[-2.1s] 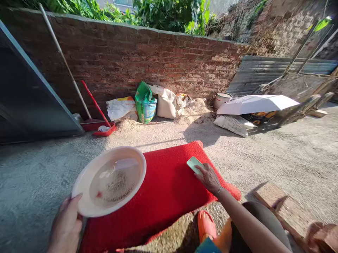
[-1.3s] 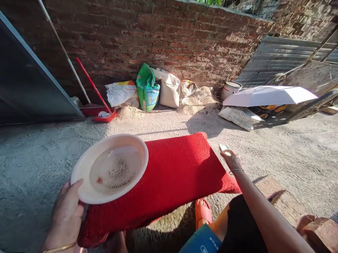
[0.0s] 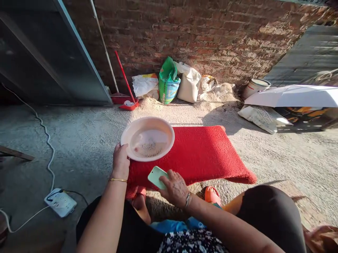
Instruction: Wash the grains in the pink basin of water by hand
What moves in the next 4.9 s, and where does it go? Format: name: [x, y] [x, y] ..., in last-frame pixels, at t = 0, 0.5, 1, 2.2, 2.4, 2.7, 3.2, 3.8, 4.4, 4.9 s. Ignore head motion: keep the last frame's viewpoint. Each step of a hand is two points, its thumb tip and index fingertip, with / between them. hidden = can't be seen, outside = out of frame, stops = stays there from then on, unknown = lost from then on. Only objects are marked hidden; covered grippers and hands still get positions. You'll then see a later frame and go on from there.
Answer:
light green scrub brush: [158, 177] [254, 166] [254, 162] [163, 171] [176, 162] [219, 153] [215, 148] [188, 137] [175, 129] [191, 125]
right hand: [161, 191]/[161, 181] [248, 170]/[252, 168] [252, 163]/[252, 164] [164, 181]/[165, 173] [176, 171]/[178, 164] [215, 157]/[220, 155] [211, 153]/[215, 150] [187, 143]/[189, 139] [175, 134]/[176, 130] [190, 129]/[192, 127]

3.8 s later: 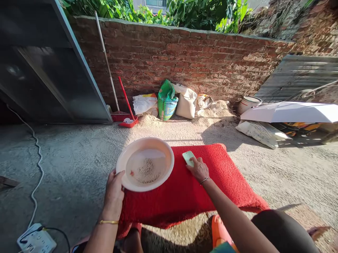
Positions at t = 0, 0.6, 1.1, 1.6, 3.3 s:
light green scrub brush: [189, 158] [175, 149] [192, 145] [208, 143] [184, 156]
right hand: [188, 165]/[190, 161] [175, 155]/[176, 151] [191, 150]/[193, 147] [208, 146]/[209, 145] [184, 163]/[185, 158]

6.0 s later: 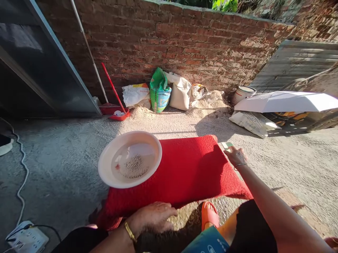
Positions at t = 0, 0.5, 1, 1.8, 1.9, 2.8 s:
light green scrub brush: [227, 147] [220, 146] [172, 153] [212, 142] [225, 144] [196, 134]
left hand: [171, 229]/[177, 217] [172, 227]/[176, 216] [175, 226]/[176, 215] [173, 201]/[175, 200] [174, 200]/[176, 191] [172, 207]/[180, 186]
right hand: [224, 149]/[227, 148] [217, 149]/[221, 147] [172, 161]/[174, 154] [209, 145]/[213, 144] [221, 145]/[225, 145] [195, 139]/[197, 136]

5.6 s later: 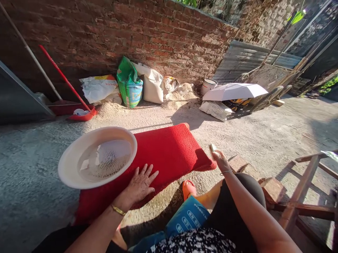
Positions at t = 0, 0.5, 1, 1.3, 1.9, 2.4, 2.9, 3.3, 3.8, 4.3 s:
light green scrub brush: [213, 149] [185, 152] [179, 155] [137, 180] [146, 156] [153, 155] [175, 154] [177, 156] [149, 170] [185, 155]
left hand: [150, 188]/[158, 173] [149, 195]/[156, 185] [152, 212]/[151, 212] [154, 217]/[152, 216] [154, 222]/[153, 219] [153, 213]/[152, 211] [148, 215]/[150, 208] [78, 142]/[84, 126] [151, 247]/[145, 244] [144, 191]/[145, 186]
right hand: [213, 152]/[213, 151] [185, 159]/[186, 155] [175, 162]/[177, 157] [142, 188]/[141, 179] [142, 163]/[150, 159] [151, 163]/[157, 158] [173, 161]/[179, 159] [173, 162]/[179, 158] [149, 182]/[153, 175] [183, 161]/[188, 159]

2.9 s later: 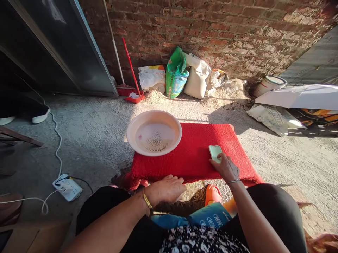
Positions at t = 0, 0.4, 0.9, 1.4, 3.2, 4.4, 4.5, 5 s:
light green scrub brush: [215, 153] [216, 155] [188, 159] [227, 158] [221, 156] [221, 162] [248, 164] [214, 156]
left hand: [183, 196]/[185, 191] [155, 114]/[154, 103] [180, 224]/[174, 219] [181, 175]/[181, 171] [205, 102]/[202, 105] [179, 163]/[180, 153] stops
right hand: [211, 159]/[217, 159] [211, 160]/[218, 159] [186, 169]/[190, 164] [223, 163]/[229, 163] [219, 163]/[223, 160] [221, 171]/[223, 165] [245, 170]/[248, 167] [216, 164]/[217, 158]

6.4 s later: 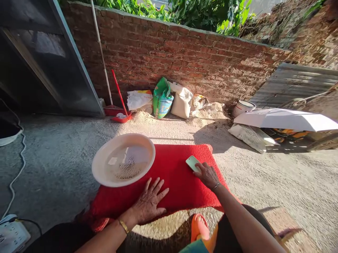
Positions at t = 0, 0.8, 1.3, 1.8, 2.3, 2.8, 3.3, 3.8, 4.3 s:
light green scrub brush: [193, 164] [232, 171] [193, 163] [188, 157] [202, 152] [194, 145] [162, 142] [214, 143] [180, 152]
right hand: [195, 171]/[196, 166] [231, 173]/[233, 174] [195, 171]/[196, 166] [190, 164]/[191, 160] [199, 156]/[202, 154] [192, 150]/[195, 148] [162, 145]/[164, 143] [209, 146]/[213, 146] [179, 159]/[181, 154]

